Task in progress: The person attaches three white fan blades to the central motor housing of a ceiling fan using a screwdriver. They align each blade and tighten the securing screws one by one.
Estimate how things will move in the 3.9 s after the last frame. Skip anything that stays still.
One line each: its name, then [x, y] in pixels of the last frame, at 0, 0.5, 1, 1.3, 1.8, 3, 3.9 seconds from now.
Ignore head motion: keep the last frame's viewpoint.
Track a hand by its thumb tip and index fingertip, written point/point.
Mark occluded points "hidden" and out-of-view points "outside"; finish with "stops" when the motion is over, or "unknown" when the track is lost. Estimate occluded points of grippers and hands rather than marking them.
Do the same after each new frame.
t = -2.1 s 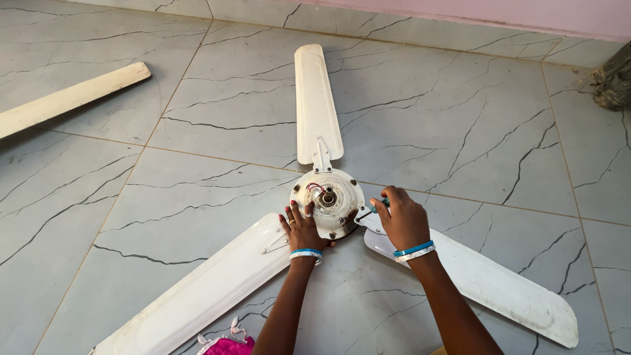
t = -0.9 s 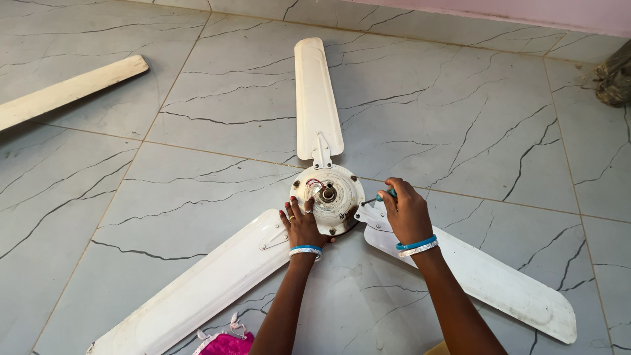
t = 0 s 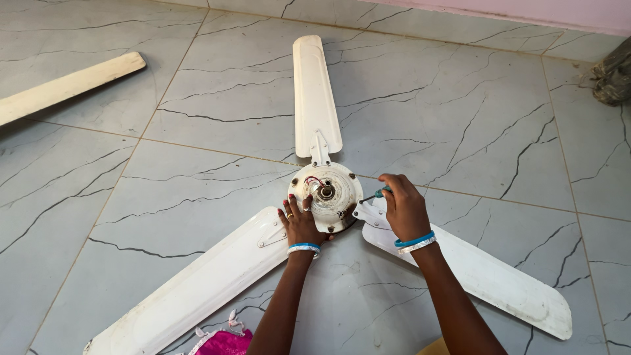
teal-handled screwdriver: [379, 193] [378, 191] [380, 193] [380, 192] [378, 191] [348, 196] [306, 200]
left hand: [333, 239]/[306, 195] [333, 239]/[305, 195] [334, 240]/[307, 194] [333, 239]/[306, 195] [333, 239]/[307, 195] [314, 238]/[284, 197] [316, 235]/[287, 206]
right hand: [384, 191]/[382, 179] [383, 190]/[379, 179] [387, 190]/[385, 186] [384, 191]/[384, 180] [382, 191]/[383, 179] [350, 187]/[356, 179] [308, 196]/[310, 185]

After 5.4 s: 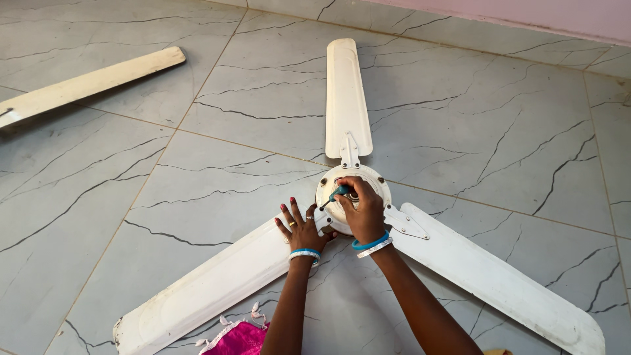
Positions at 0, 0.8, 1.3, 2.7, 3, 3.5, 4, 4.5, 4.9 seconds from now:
teal-handled screwdriver: [334, 195] [335, 196] [339, 204] [338, 207] [336, 212] [336, 210] [339, 212] [335, 211] [331, 216]
right hand: [334, 195]/[340, 180] [335, 193]/[338, 182] [332, 201]/[343, 196] [343, 209]/[340, 193] [336, 208]/[338, 202] [339, 204]/[338, 194] [340, 204]/[345, 199] [345, 212]/[336, 204] [327, 206]/[336, 201]

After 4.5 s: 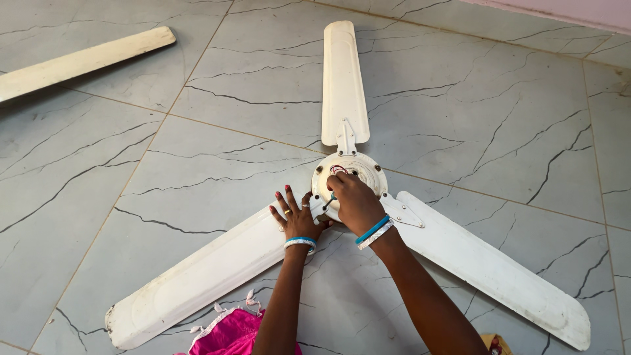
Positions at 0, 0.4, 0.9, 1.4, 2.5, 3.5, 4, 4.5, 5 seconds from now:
left hand: [334, 226]/[308, 194] [334, 223]/[308, 193] [331, 222]/[307, 193] [329, 223]/[307, 195] [289, 199]/[268, 219] stops
right hand: [342, 199]/[333, 191] [324, 193]/[333, 188] [333, 204]/[327, 193] [329, 199]/[326, 192] [330, 197]/[323, 193] [332, 189]/[334, 176] [338, 188]/[348, 178] [341, 190]/[348, 181] [332, 198]/[332, 190]

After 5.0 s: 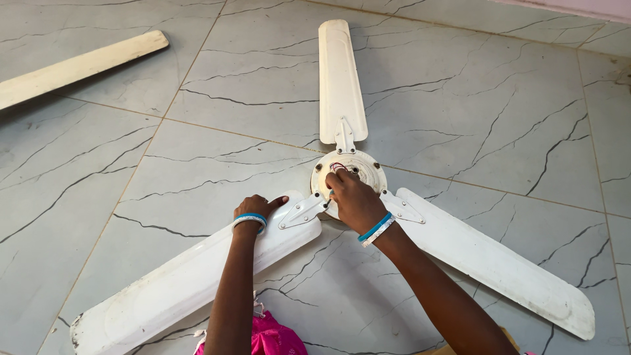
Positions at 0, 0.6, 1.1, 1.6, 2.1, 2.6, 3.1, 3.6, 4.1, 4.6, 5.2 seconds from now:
teal-handled screwdriver: [332, 195] [331, 195] [337, 190] [336, 191] [335, 190] [335, 193] [340, 188] [343, 194] [340, 191] [360, 213] [346, 252]
white fan blade with bracket: [200, 275] [202, 275] [203, 274] [204, 273] [205, 273] [206, 272] [217, 268] [214, 262] stops
left hand: [288, 198]/[268, 219] [288, 197]/[269, 219] [288, 197]/[269, 218] [288, 197]/[269, 218] [287, 197]/[268, 219] [288, 196]/[269, 215] [287, 197]/[270, 217] [287, 196]/[267, 214] [288, 195]/[268, 214] [289, 195]/[266, 202] [287, 196]/[266, 207]
right hand: [331, 195]/[332, 187] [328, 193]/[331, 185] [335, 184]/[344, 178] [331, 185]/[342, 179] [326, 191]/[337, 183] [332, 195]/[337, 187] [337, 189]/[339, 182] [348, 198]/[341, 195] [341, 198]/[338, 194] [362, 217]/[358, 213] [363, 251]/[359, 242]

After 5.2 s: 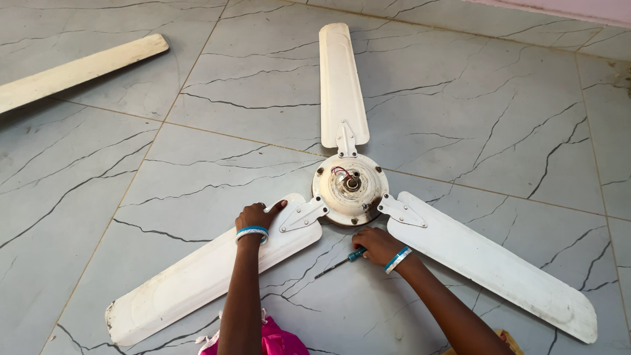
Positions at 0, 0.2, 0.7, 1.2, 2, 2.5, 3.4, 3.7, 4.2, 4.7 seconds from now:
white fan blade with bracket: [215, 270] [217, 267] [216, 268] [204, 277] [204, 275] [207, 274] stops
right hand: [363, 258]/[358, 249] [351, 243]/[351, 239] [324, 213]/[326, 208] [328, 210]/[328, 208] [328, 209]/[329, 205] [328, 209]/[329, 205] [327, 210]/[329, 206] [326, 211]/[328, 208] [330, 208]/[330, 205] [325, 212]/[331, 208]

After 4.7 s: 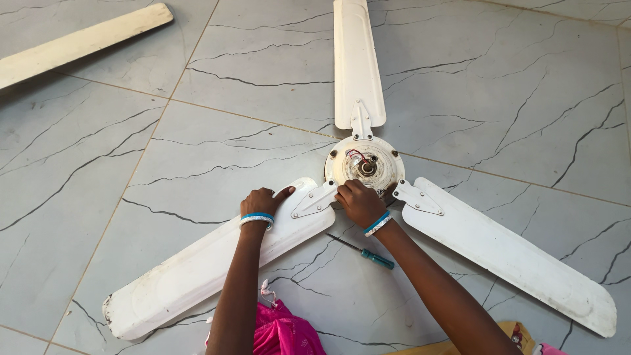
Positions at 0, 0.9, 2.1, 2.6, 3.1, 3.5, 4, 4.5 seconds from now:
teal-handled screwdriver: [362, 251] [362, 251] [362, 251] [359, 252] [361, 240] [422, 164] [389, 126] [386, 122]
white fan blade with bracket: [222, 260] [220, 260] [222, 261] [227, 254] [240, 219] stops
left hand: [295, 189]/[273, 209] [294, 189]/[272, 208] [295, 188]/[272, 197] [294, 189]/[273, 204] [319, 182]/[312, 170] [365, 181]/[335, 149] [376, 193]/[339, 149] [378, 192]/[340, 149]
right hand: [335, 198]/[341, 194] [336, 196]/[336, 191] [336, 196]/[338, 190] [363, 261]/[370, 241] [368, 244]/[368, 237] [418, 160]/[426, 154] [391, 127]/[396, 120] [388, 124]/[392, 117]

